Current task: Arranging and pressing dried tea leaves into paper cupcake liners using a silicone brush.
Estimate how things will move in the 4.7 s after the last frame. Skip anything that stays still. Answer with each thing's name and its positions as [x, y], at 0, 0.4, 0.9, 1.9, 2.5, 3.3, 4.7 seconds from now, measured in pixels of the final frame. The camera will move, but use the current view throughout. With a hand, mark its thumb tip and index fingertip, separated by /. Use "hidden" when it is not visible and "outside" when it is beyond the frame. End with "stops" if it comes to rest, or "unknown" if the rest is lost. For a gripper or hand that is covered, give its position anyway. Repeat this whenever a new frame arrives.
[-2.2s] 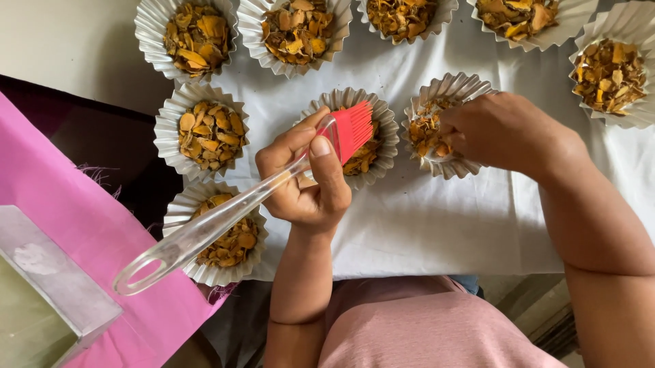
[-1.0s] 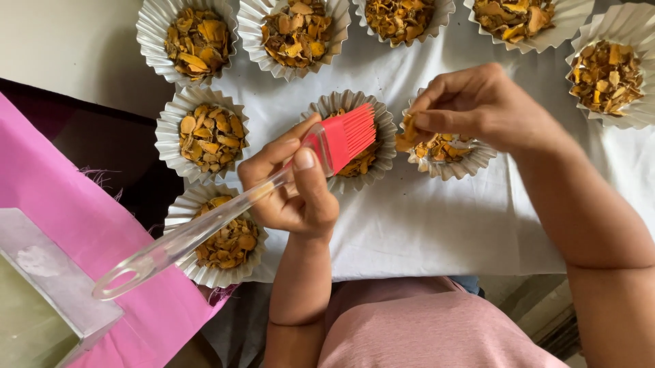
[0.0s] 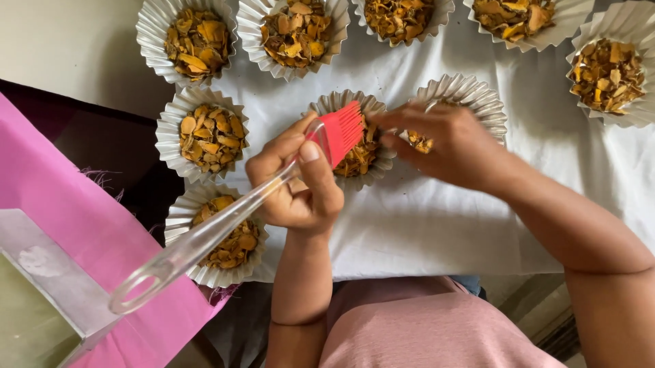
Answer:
red silicone brush with clear handle: [253, 200] [258, 201] [253, 206] [259, 209] [297, 216] [272, 231] [273, 166]
left hand: [308, 146]/[302, 136] [312, 146]/[301, 142] [309, 148]/[299, 145] [324, 157]/[311, 154] [345, 146]/[342, 142] [316, 172]/[304, 168] [336, 132]/[338, 129]
right hand: [389, 138]/[373, 123] [448, 135]/[450, 119] [446, 120]/[461, 140] [442, 111]/[439, 105] [391, 119]/[386, 115] [429, 141]/[419, 116] [380, 147]/[378, 137]

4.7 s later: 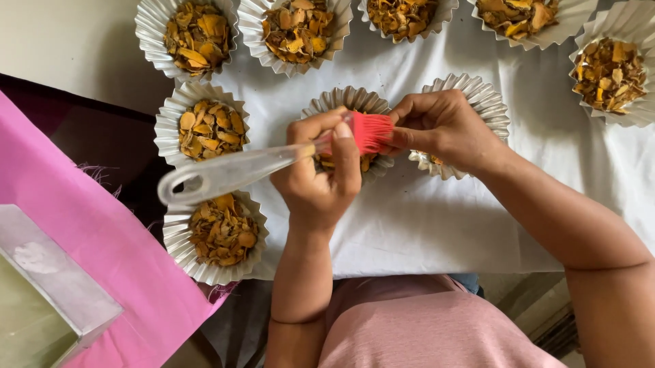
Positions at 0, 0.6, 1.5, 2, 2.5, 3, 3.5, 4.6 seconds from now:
red silicone brush with clear handle: [276, 159] [266, 184] [260, 195] [262, 196] [268, 207] [273, 202] [267, 197] [270, 209]
left hand: [341, 125]/[343, 122] [328, 130]/[321, 119] [324, 141]/[313, 133] [328, 136]/[326, 132] [327, 143]/[315, 138] [332, 139]/[320, 134] [338, 149]/[331, 144] [323, 141]/[310, 135]
right hand: [383, 142]/[381, 132] [437, 151]/[440, 126] [434, 126]/[428, 117] [386, 126]/[384, 117] [441, 115]/[442, 110] [481, 118]/[493, 142] [400, 119]/[396, 111] [448, 155]/[458, 113]

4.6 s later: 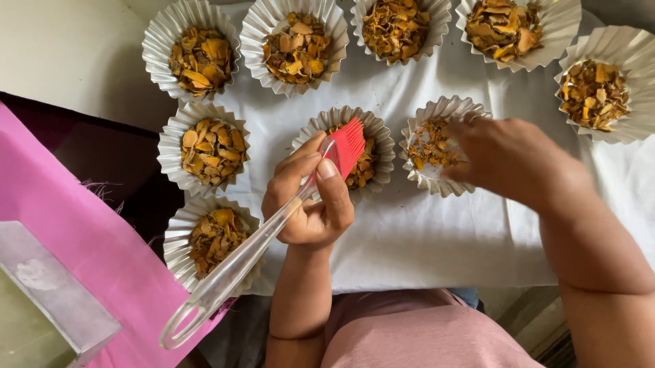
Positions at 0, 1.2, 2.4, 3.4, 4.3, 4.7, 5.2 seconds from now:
red silicone brush with clear handle: [271, 229] [271, 220] [268, 222] [267, 230] [267, 220] [266, 204] [256, 221]
left hand: [322, 163]/[310, 158] [332, 170]/[324, 165] [320, 162]/[313, 156] [324, 166]/[319, 163] [333, 173]/[327, 168] [320, 155]/[319, 153] [311, 161]/[307, 155]
right hand: [443, 172]/[452, 133] [415, 143]/[408, 134] [455, 167]/[455, 159] [430, 168]/[422, 155] [399, 151]/[391, 141] [380, 158]/[372, 149] [398, 136]/[392, 126]

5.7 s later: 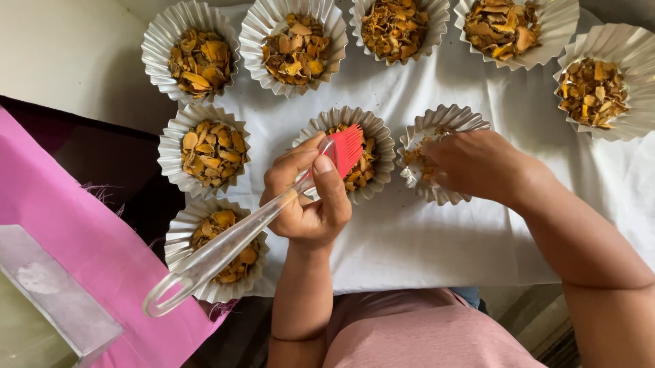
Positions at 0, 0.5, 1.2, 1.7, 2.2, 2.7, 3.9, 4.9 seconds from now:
red silicone brush with clear handle: [264, 216] [264, 220] [265, 222] [261, 229] [253, 211] [251, 218] [255, 226] [254, 208]
left hand: [320, 157]/[317, 154] [323, 157]/[321, 153] [324, 158]/[321, 154] [321, 165]/[317, 163] [312, 162]/[309, 158] [306, 162]/[303, 159] [314, 164]/[307, 161] [314, 157]/[310, 152]
right hand: [435, 180]/[439, 168] [425, 167]/[431, 143] [411, 164]/[412, 149] [419, 151]/[418, 146] [377, 139]/[373, 134] [372, 141]/[362, 136] [423, 163]/[419, 151] [380, 142]/[376, 135]

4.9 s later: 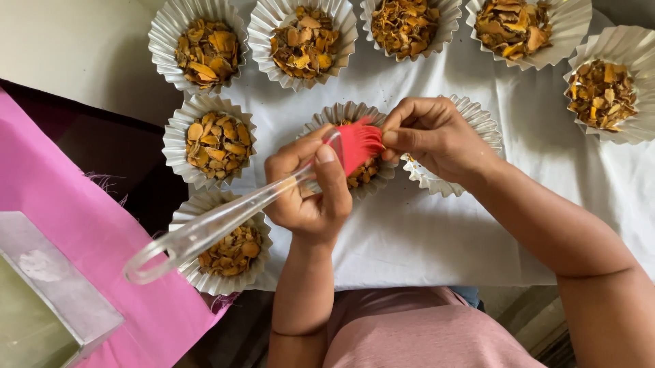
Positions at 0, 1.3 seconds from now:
red silicone brush with clear handle: [263, 197] [305, 262]
fluted silver cupcake liner: [451, 146] [466, 181]
left hand: [325, 148]/[321, 143] [320, 205]/[328, 180]
right hand: [389, 137]/[385, 130] [501, 165]/[487, 133]

